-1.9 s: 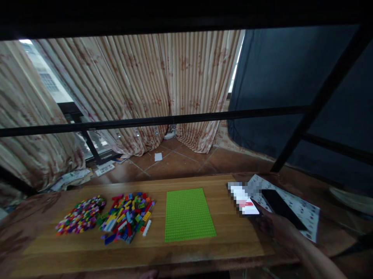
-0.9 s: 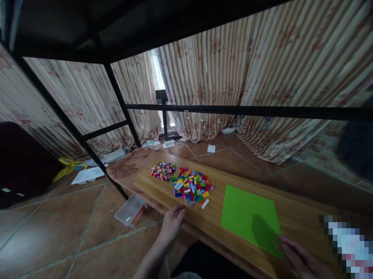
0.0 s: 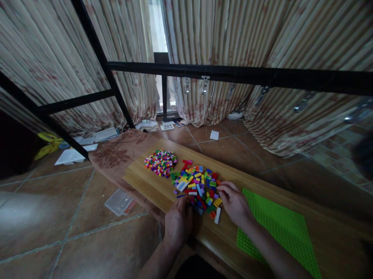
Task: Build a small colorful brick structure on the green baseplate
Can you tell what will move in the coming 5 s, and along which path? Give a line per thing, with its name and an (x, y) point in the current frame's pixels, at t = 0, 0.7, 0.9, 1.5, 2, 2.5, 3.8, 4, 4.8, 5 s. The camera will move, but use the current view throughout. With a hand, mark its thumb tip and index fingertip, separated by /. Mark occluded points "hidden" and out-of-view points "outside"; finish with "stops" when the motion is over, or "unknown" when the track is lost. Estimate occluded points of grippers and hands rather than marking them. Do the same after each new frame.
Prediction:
orange brick: hidden (209, 170) (213, 185) (231, 222) (226, 229) (232, 223) (226, 239) (224, 238) (218, 231) (220, 232)
small orange and blue brick piece: hidden (205, 170) (211, 187) (228, 224) (222, 229) (229, 225) (226, 247) (223, 246) (217, 237) (218, 237)
left hand: (189, 209)/(191, 200) (193, 210)/(192, 197) (204, 203)/(200, 192) (230, 225)/(228, 219) (225, 237)/(226, 225) (222, 237)/(223, 235) (225, 256)/(232, 237) (222, 253)/(228, 235) (220, 246)/(221, 232) (220, 247)/(221, 233)
right hand: (221, 192)/(215, 190) (206, 174)/(202, 167) (216, 188)/(211, 179) (235, 228)/(225, 217) (227, 236)/(222, 222) (231, 231)/(229, 222) (228, 236)/(218, 232) (226, 234)/(217, 229) (225, 237)/(216, 230) (224, 234)/(214, 229)

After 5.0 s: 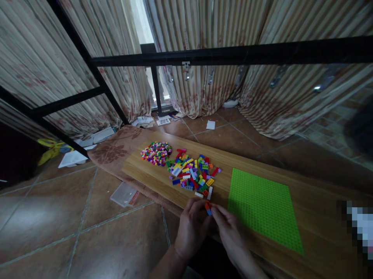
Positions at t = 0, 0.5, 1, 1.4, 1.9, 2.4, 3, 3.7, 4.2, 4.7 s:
orange brick: (209, 205) (207, 204) (209, 209) (214, 197) (216, 185) hidden hidden hidden hidden hidden
small orange and blue brick piece: (208, 209) (205, 208) (209, 214) (198, 206) hidden hidden hidden hidden hidden hidden
light blue brick: hidden hidden hidden hidden hidden (193, 174) (206, 173) (199, 186) (193, 195) hidden
long white brick: hidden hidden hidden hidden hidden hidden hidden (199, 189) (199, 195) (185, 184)
left hand: (209, 217)/(210, 205) (210, 215)/(207, 202) (212, 221)/(212, 207) (202, 212)/(202, 199) (189, 199)/(189, 184) (187, 192)/(191, 185) (176, 177)/(177, 171) (202, 191)/(202, 187) (197, 197)/(200, 200) (180, 181)/(184, 181)
right hand: (213, 206)/(205, 204) (211, 201)/(204, 205) (210, 205)/(208, 211) (215, 197)/(213, 199) (215, 188)/(214, 182) (194, 175)/(190, 170) (207, 173)/(204, 170) (202, 192)/(199, 187) (207, 195)/(205, 190) (209, 173)/(206, 170)

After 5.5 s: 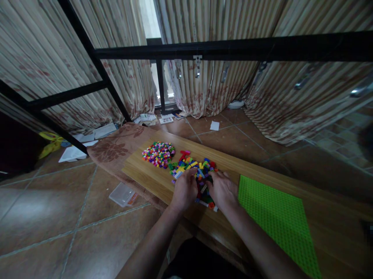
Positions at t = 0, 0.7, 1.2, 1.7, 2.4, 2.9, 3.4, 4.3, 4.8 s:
dark green brick: hidden (215, 187) (258, 217) (266, 200) (261, 196) (260, 193) (260, 192) (266, 190) (261, 194)
left hand: (195, 177)/(200, 170) (211, 190)/(212, 186) (259, 220)/(259, 213) (254, 205)/(258, 195) (250, 204)/(258, 193) (252, 205)/(257, 192) (252, 204)/(255, 190) (249, 203)/(253, 184) (252, 208)/(251, 191)
right hand: (209, 181)/(208, 176) (219, 191)/(216, 179) (265, 224)/(254, 215) (272, 205)/(264, 198) (264, 199)/(260, 194) (267, 196)/(260, 193) (266, 194)/(258, 191) (286, 195)/(274, 188) (266, 198)/(260, 194)

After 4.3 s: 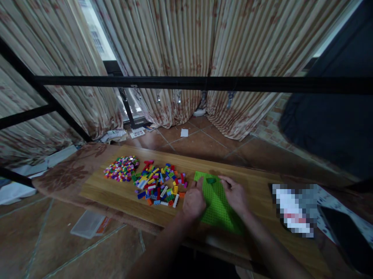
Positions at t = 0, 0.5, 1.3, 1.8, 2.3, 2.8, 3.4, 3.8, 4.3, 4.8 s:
dark green brick: (211, 181) (209, 185) (209, 193) stops
left hand: (200, 194)/(202, 179) (202, 198)/(201, 184) (204, 203)/(205, 190) (204, 202)/(206, 192) (203, 203)/(207, 192) (204, 203)/(208, 193) (204, 204)/(208, 194) (204, 203)/(208, 195) (206, 205)/(208, 191) (210, 208)/(213, 197)
right hand: (222, 181)/(216, 177) (212, 187)/(209, 185) (209, 197)/(208, 190) (208, 198)/(207, 193) (208, 197)/(208, 194) (209, 198)/(208, 194) (208, 197)/(209, 194) (209, 198)/(208, 194) (217, 197)/(216, 189) (222, 203)/(219, 199)

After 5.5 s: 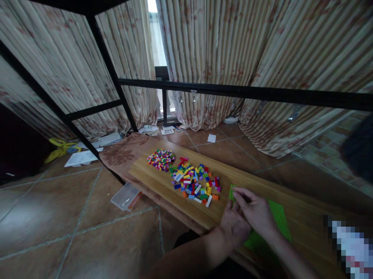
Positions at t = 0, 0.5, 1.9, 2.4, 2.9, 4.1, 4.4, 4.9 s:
dark green brick: hidden hidden (170, 168) (208, 185) (255, 205) stops
left hand: (251, 221)/(252, 209) (179, 204)/(184, 194) (174, 173)/(174, 171) (244, 233)/(241, 228) (237, 202)/(240, 197) (240, 207)/(250, 202) (242, 211)/(251, 205) (244, 212)/(249, 205)
right hand: (235, 194)/(231, 190) (198, 172)/(196, 170) (220, 190)/(217, 186) (240, 243)/(234, 226) (254, 211)/(253, 201) (254, 210)/(252, 203) stops

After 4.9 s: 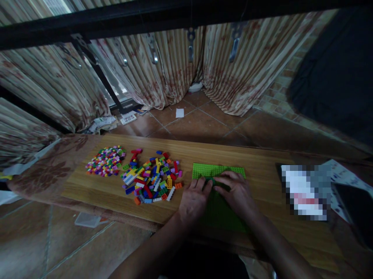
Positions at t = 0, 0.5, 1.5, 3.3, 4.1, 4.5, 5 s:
left hand: (206, 193)/(211, 182) (206, 193)/(210, 182) (199, 193)/(204, 180) (179, 211)/(185, 195) (149, 213)/(153, 201) (145, 207)/(149, 197) (147, 206)/(151, 196)
right hand: (216, 186)/(213, 180) (216, 187)/(213, 178) (214, 187)/(211, 180) (233, 184)/(227, 180) (165, 198)/(157, 194) (170, 198)/(166, 194) (168, 197)/(165, 195)

